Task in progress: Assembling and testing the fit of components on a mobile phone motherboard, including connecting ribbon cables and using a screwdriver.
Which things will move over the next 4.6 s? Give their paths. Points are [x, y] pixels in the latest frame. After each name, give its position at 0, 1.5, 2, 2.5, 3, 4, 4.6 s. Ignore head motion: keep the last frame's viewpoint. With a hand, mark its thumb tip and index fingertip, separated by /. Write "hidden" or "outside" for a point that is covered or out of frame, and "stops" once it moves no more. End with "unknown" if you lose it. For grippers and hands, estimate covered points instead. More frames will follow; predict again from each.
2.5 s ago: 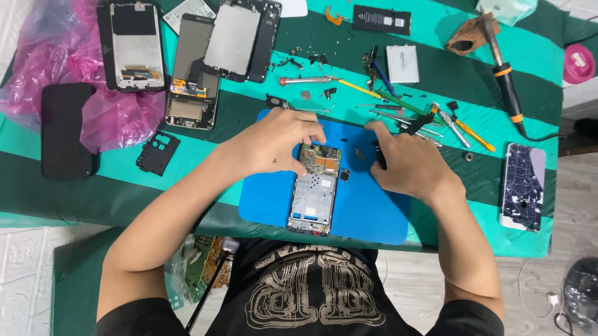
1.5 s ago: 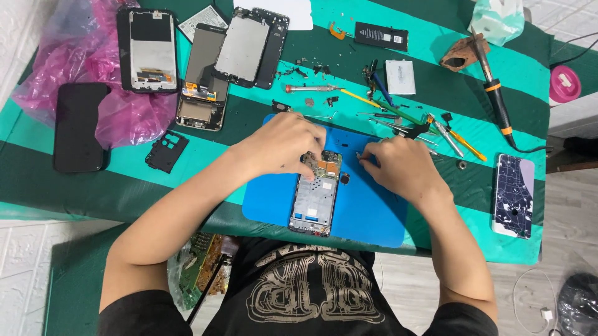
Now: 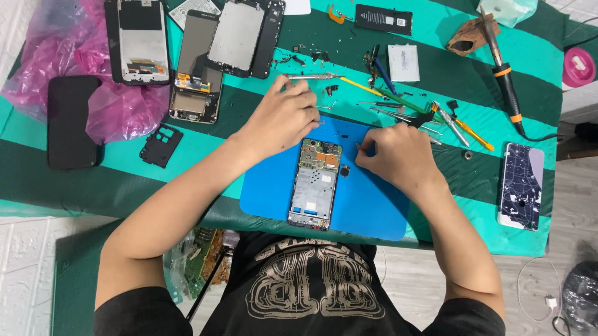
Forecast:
open phone chassis with motherboard: [315, 184] [315, 185] [319, 180] [326, 158] [318, 105] [341, 108] [346, 101]
black ribbon cable: [421, 118] [421, 118] [421, 118] [421, 118] [420, 120] [381, 120] [352, 126]
left hand: [320, 122]/[311, 120] [314, 171]/[313, 142] [318, 169]/[329, 129] [327, 146]/[340, 100] [310, 82]/[305, 52] [319, 94]/[306, 64] [330, 112]/[321, 62]
right hand: [362, 152]/[369, 150] [365, 152]/[363, 147] [362, 151]/[342, 133] [364, 136]/[350, 124] [438, 125]/[428, 118] [382, 132]/[389, 117] [361, 131]/[357, 119]

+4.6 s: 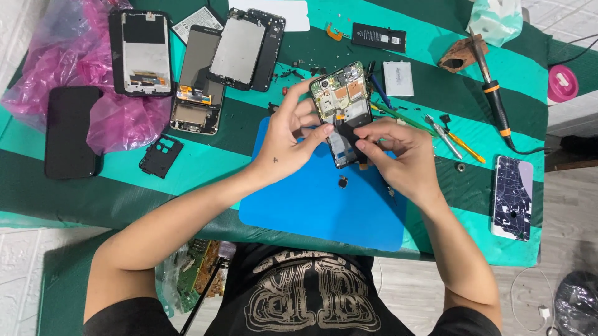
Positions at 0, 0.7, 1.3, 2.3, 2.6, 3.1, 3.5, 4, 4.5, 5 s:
open phone chassis with motherboard: [345, 115] [347, 117] [346, 121] [341, 126] [341, 127] [341, 126] [342, 124] [346, 122] [345, 117] [343, 117]
black ribbon cable: [350, 139] [347, 141] [344, 142] [340, 143] [340, 144] [339, 144] [339, 143] [343, 142] stops
right hand: [359, 143]/[355, 132] [357, 140]/[350, 135] [353, 144]/[346, 137] [352, 146]/[344, 140] [351, 148]/[344, 141] [350, 149]/[344, 141] [350, 149]/[345, 144] [354, 145]/[349, 138] stops

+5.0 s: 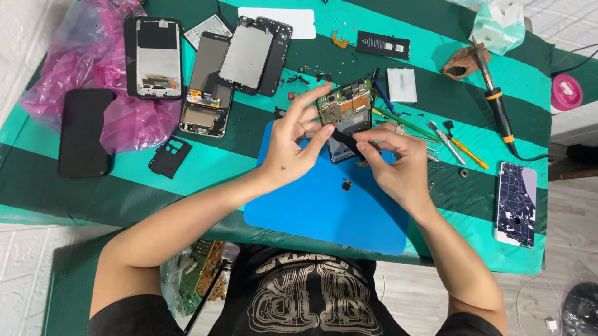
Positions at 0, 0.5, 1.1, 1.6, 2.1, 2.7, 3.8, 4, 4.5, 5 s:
open phone chassis with motherboard: [348, 121] [350, 124] [345, 126] [337, 124] [327, 116] [296, 85] [298, 88] [299, 88] [302, 92] [309, 101]
black ribbon cable: [347, 141] [346, 143] [341, 145] [334, 143] [326, 135] [302, 106] [302, 108] [302, 108] [304, 112] [309, 120]
left hand: [326, 127]/[326, 89] [329, 128]/[333, 98] [330, 127]/[333, 89] [321, 122]/[318, 87] [307, 108]/[302, 76] [283, 81]/[263, 53] [284, 82]/[266, 51] [285, 81]/[266, 50] [289, 84]/[273, 53] [300, 91]/[287, 60]
right hand: [359, 142]/[353, 138] [355, 145]/[353, 138] [352, 149]/[350, 144] [343, 157]/[343, 145] [351, 155]/[346, 145] [359, 147]/[357, 146] [349, 153]/[351, 154] [355, 148]/[357, 149] [352, 149]/[355, 150] [363, 150]/[362, 150]

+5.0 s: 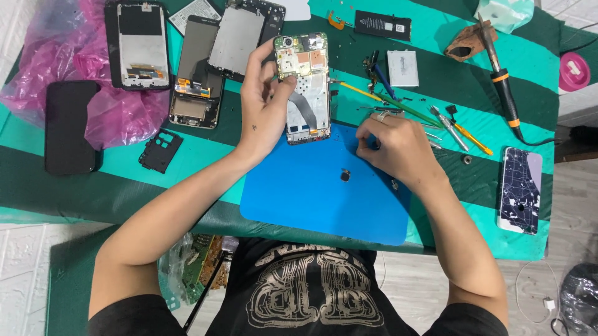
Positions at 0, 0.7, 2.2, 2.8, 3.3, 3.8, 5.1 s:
open phone chassis with motherboard: [304, 89] [309, 96] [254, 49] [324, 120] [342, 139] [349, 143] [290, 75]
black ribbon cable: [304, 109] [306, 114] [263, 69] [321, 138] [333, 159] [338, 162] [295, 96]
small green circuit board: hidden hidden [302, 117] [384, 121] [388, 134] [367, 153] [339, 156]
left hand: [294, 77]/[278, 45] [298, 84]/[290, 52] [234, 43]/[207, 15] [321, 118]/[312, 78] [332, 140]/[331, 93] [337, 143]/[340, 87] [273, 68]/[246, 27]
right hand: [362, 139]/[361, 139] [358, 135]/[356, 137] [299, 117]/[294, 108] [381, 129]/[392, 107] [376, 139]/[384, 123] [357, 160]/[374, 145] [344, 183]/[347, 175]

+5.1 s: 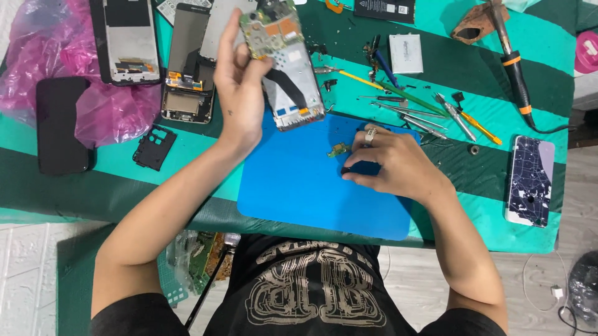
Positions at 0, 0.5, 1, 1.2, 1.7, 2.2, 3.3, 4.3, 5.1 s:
open phone chassis with motherboard: [283, 65] [339, 123] [354, 135] [356, 131] [359, 135] [359, 145] [354, 150] stops
black ribbon cable: [289, 88] [336, 145] [350, 154] [354, 152] [356, 158] [354, 164] [346, 169] [348, 172] [346, 175]
small round black component: [346, 171] [367, 145] [369, 140] [371, 135] [363, 136] [370, 136] [355, 143] [357, 144] hidden
left hand: [264, 58]/[234, 15] [329, 130]/[323, 55] [335, 138]/[335, 88] [339, 139]/[337, 86] [346, 145]/[344, 85] [351, 149]/[352, 93] [346, 152]/[354, 100] stops
right hand: [342, 178]/[346, 169] [369, 143]/[367, 139] [368, 143]/[373, 137] [373, 137]/[378, 127] [361, 143]/[373, 125] [365, 145]/[373, 132] [357, 146]/[357, 144] [361, 145]/[361, 143] [357, 149]/[356, 149]

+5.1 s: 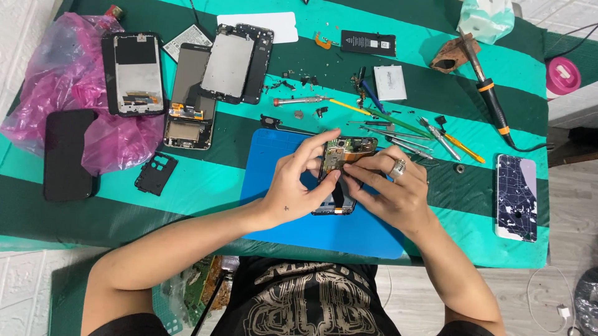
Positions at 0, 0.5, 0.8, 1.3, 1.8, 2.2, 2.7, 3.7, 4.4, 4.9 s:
open phone chassis with motherboard: [342, 175] [342, 175] [342, 175] [343, 175] [341, 178] [336, 177] [286, 111] [241, 64] [244, 71] [249, 69]
black ribbon cable: [337, 195] [337, 195] [337, 195] [335, 195] [334, 197] [330, 196] [291, 131] [251, 79] [250, 86] [251, 85]
small round black component: hidden hidden hidden [342, 167] [341, 169] [338, 166] [281, 95] hidden hidden hidden
left hand: [339, 174]/[342, 128] [339, 175]/[342, 128] [338, 174]/[343, 130] [338, 172]/[342, 127] [334, 173]/[340, 133] [331, 170]/[337, 131] [275, 97]/[257, 66] [227, 61]/[188, 24] [231, 67]/[212, 30] [241, 64]/[220, 22]
right hand: [347, 171]/[346, 171] [348, 170]/[348, 171] [347, 171]/[347, 172] [349, 170]/[350, 168] [348, 169]/[349, 171] [349, 169]/[346, 169] [347, 169]/[346, 164] [388, 132]/[384, 120] [393, 132]/[391, 119] [430, 124]/[425, 117]

